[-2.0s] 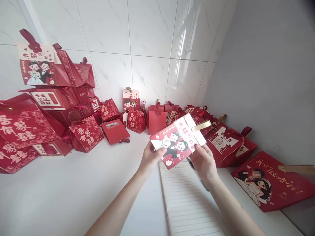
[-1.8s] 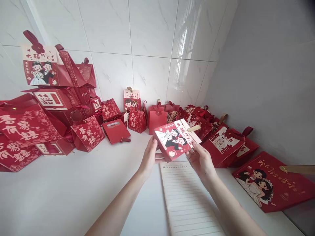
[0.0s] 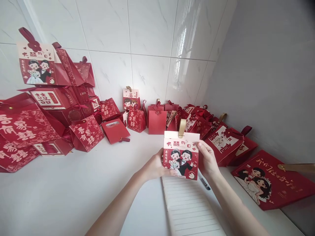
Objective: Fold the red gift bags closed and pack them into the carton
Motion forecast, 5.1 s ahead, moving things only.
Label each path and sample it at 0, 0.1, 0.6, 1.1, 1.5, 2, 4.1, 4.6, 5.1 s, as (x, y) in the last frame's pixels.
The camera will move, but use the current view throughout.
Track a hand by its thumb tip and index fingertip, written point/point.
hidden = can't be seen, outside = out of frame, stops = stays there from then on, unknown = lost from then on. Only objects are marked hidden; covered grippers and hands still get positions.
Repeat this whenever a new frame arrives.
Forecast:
red gift bag with cartoon couple and gold loop: (181, 155) (180, 155) (170, 145) (170, 143) (172, 152) (176, 151) (158, 143) (152, 155) (143, 172)
left hand: (178, 173)/(174, 150) (178, 170)/(174, 150) (159, 142)/(169, 150) (160, 144)/(169, 156) (155, 139)/(167, 154) (167, 148)/(169, 153) (149, 144)/(147, 146) unknown
right hand: (196, 143)/(193, 143) (196, 143)/(192, 143) (207, 140)/(194, 143) (190, 145)/(177, 144) (180, 151)/(179, 148) (174, 157)/(174, 157) (167, 167)/(166, 170) stops

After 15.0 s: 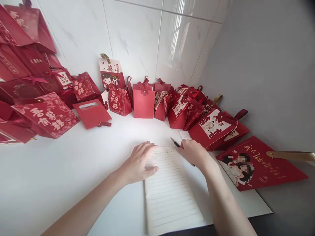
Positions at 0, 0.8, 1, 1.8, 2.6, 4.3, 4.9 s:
black and clear pen: (181, 149) (196, 143) (198, 147) (193, 146) (198, 153) hidden hidden
left hand: (154, 166)/(158, 149) (151, 166)/(158, 155) (152, 165)/(158, 154) (149, 177)/(168, 167) (149, 177)/(167, 168) (144, 151)/(145, 153) (140, 148)/(146, 148)
right hand: (180, 146)/(181, 148) (182, 134)/(179, 142) (175, 139)/(181, 144) (172, 147)/(180, 152) (176, 144)/(181, 147) (85, 168)/(70, 179) (57, 162)/(51, 166)

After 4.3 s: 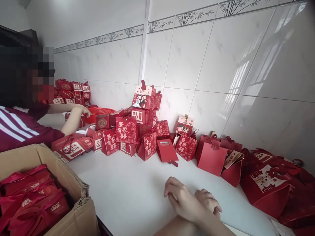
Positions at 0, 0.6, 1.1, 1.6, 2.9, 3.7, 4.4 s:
plain red gift bag with clear window: (212, 157) (212, 157) (212, 157) (212, 157) (224, 232) (205, 189) (205, 191)
left hand: (218, 212)/(220, 215) (225, 206)/(233, 211) (227, 219)/outside (223, 193)/(227, 202) (222, 189)/(230, 200) (211, 179)/(205, 173) (208, 175)/(201, 167)
right hand: (172, 195)/(164, 198) (149, 176)/(145, 178) (152, 183)/(150, 181) (175, 154)/(169, 151) (233, 187)/(222, 176) (238, 193)/(240, 185) (221, 172)/(223, 176)

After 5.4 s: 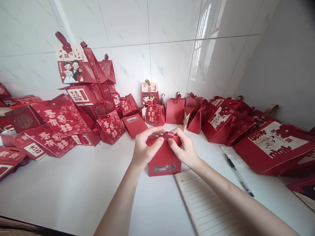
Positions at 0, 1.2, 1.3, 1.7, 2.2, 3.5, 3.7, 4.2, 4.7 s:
left hand: (163, 137)/(166, 129) (161, 136)/(166, 130) (160, 138)/(167, 128) (162, 139)/(168, 126) (162, 140)/(169, 127) (161, 140)/(170, 135) stops

